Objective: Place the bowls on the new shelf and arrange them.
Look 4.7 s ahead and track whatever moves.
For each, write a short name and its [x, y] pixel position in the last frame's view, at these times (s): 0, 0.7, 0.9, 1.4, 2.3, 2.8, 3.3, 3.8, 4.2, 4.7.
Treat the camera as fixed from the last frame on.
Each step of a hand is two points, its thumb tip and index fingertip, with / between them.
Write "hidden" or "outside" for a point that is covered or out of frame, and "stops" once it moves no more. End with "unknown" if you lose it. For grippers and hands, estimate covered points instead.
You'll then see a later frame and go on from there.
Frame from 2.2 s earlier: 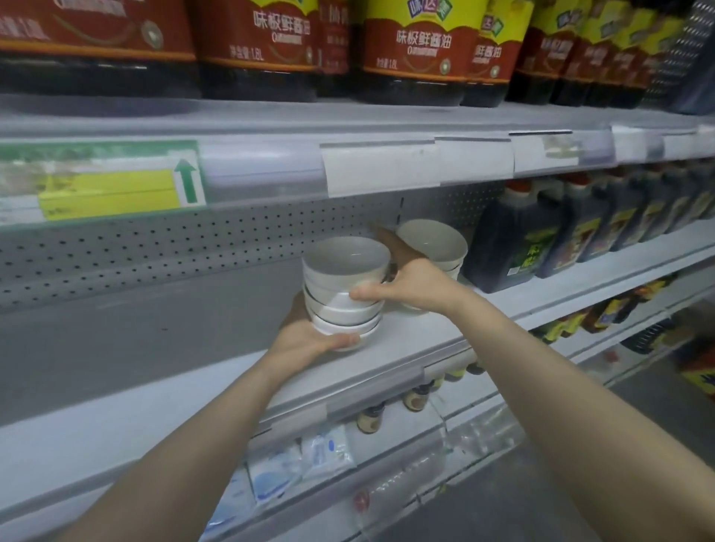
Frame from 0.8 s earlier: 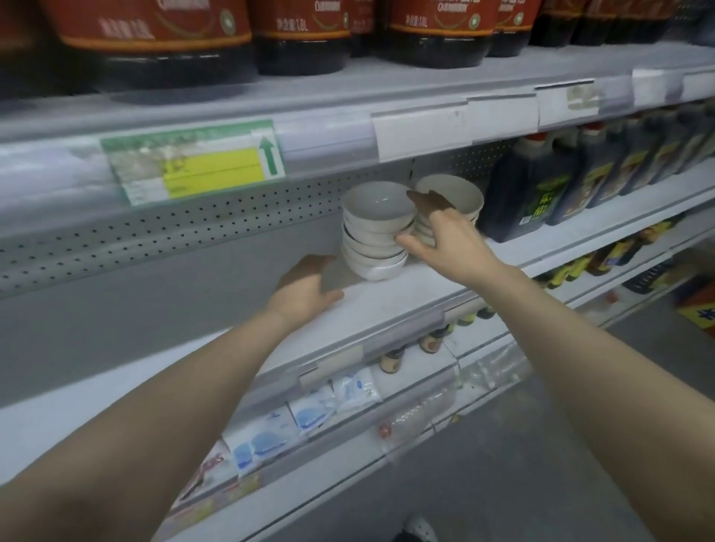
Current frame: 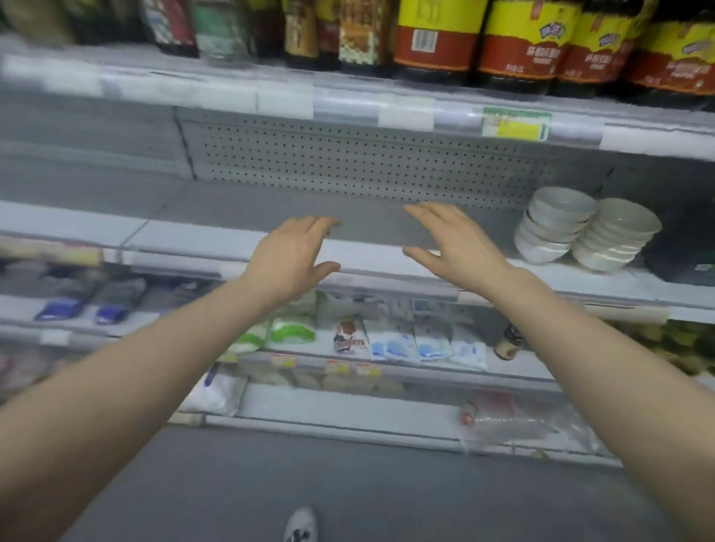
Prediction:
left hand: [338, 264]/[334, 222] outside outside outside outside outside outside outside outside outside
right hand: [408, 248]/[409, 206] outside outside outside outside outside outside outside outside outside

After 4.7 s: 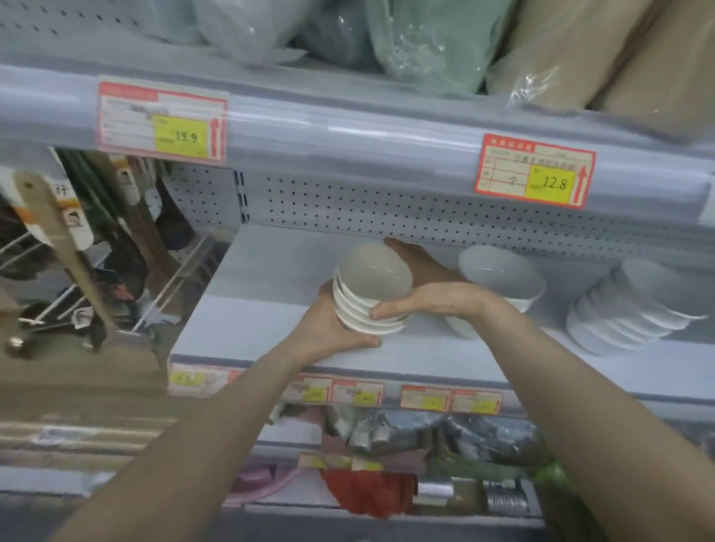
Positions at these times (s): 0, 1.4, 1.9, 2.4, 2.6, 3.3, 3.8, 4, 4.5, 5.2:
stack of cream-white bowls: [372, 288] outside outside outside outside outside outside outside outside outside
left hand: [373, 344]/[361, 291] outside outside outside outside outside outside outside outside outside
right hand: [372, 313]/[381, 241] outside outside outside outside unknown

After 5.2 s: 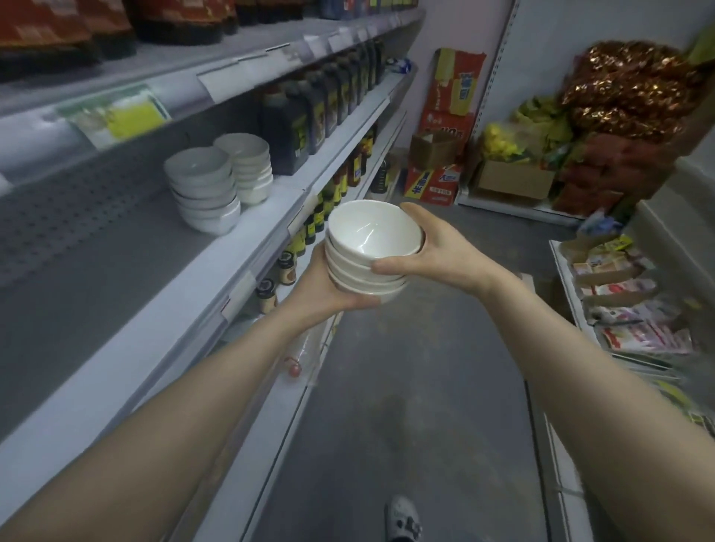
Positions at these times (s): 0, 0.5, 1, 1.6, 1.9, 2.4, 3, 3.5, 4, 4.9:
stack of cream-white bowls: [372, 249] [300, 209] [205, 232] [168, 239] [154, 239] [157, 232] [175, 231] [175, 231] hidden hidden
left hand: [384, 300]/[354, 235] [322, 244]/[297, 208] [239, 265]/[200, 221] [199, 270]/[157, 246] [191, 268]/[138, 246] [190, 263]/[140, 243] [141, 292]/[89, 273] outside unknown
right hand: [373, 263]/[388, 216] [310, 214]/[297, 182] [219, 239]/[199, 211] [178, 246]/[159, 217] [167, 243]/[149, 207] [171, 224]/[171, 211] [173, 236]/[153, 214] [171, 389]/[85, 375] unknown

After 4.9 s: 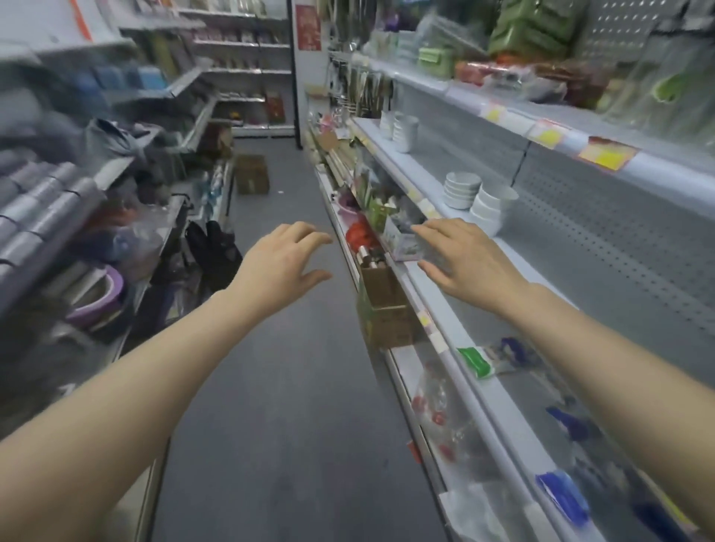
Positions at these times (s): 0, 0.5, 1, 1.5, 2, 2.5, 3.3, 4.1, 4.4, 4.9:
stack of white bowls: [390, 124] [390, 124] [390, 124] [390, 124] [390, 124] [390, 124] [389, 124] [367, 113] [353, 118] [315, 124]
left hand: [326, 278]/[324, 242] [296, 179]/[293, 156] [294, 134]/[291, 119] [307, 119]/[307, 106] [333, 116]/[337, 106] [366, 123]/[374, 115] [375, 128]/[385, 116] [350, 113]/[367, 107] [337, 119]/[357, 115] [304, 131]/[316, 119]
right hand: [425, 263]/[420, 229] [353, 166]/[352, 145] [327, 126]/[330, 111] [335, 116]/[339, 105] [357, 107]/[367, 97] [374, 110]/[396, 107] [376, 113]/[393, 109] [353, 102]/[367, 98] [341, 104]/[354, 104] [306, 112]/[314, 109]

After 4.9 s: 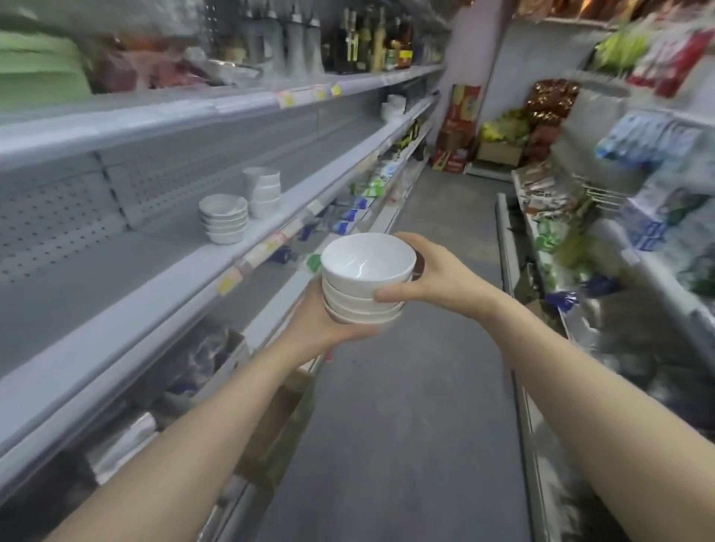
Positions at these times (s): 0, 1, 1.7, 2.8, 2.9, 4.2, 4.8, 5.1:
stack of white bowls: [366, 279] [463, 158] [474, 135] [444, 108] [437, 108] [394, 109] [394, 109] [400, 105]
left hand: [378, 329]/[365, 271] [460, 182]/[458, 158] [476, 148]/[469, 139] [447, 119]/[443, 108] [440, 118]/[436, 107] [399, 117]/[384, 112] [396, 122]/[389, 113] [395, 116]/[386, 113]
right hand: [375, 292]/[381, 239] [468, 157]/[473, 144] [478, 131]/[480, 124] [448, 107]/[443, 101] [441, 107]/[436, 101] [398, 109]/[390, 101] [398, 110]/[391, 102] [405, 103]/[399, 101]

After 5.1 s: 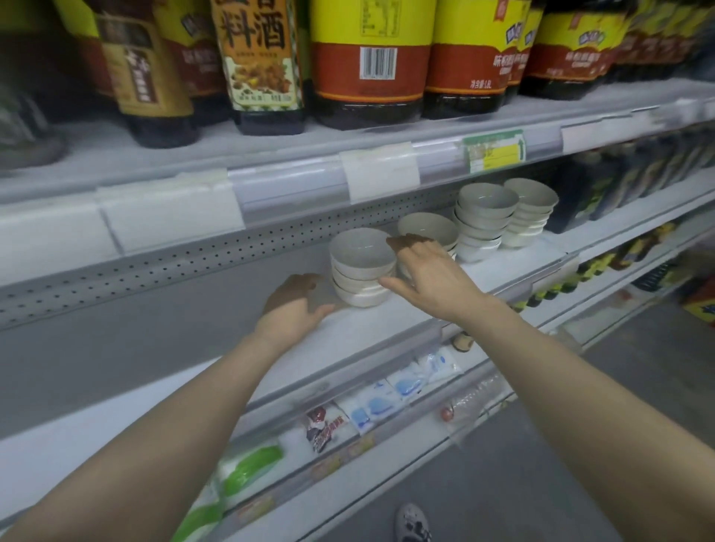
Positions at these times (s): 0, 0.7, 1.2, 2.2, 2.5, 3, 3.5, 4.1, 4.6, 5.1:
left hand: [334, 305]/[319, 276] outside/[56, 472] unknown
right hand: [382, 276]/[393, 244] [196, 504]/[214, 410] unknown

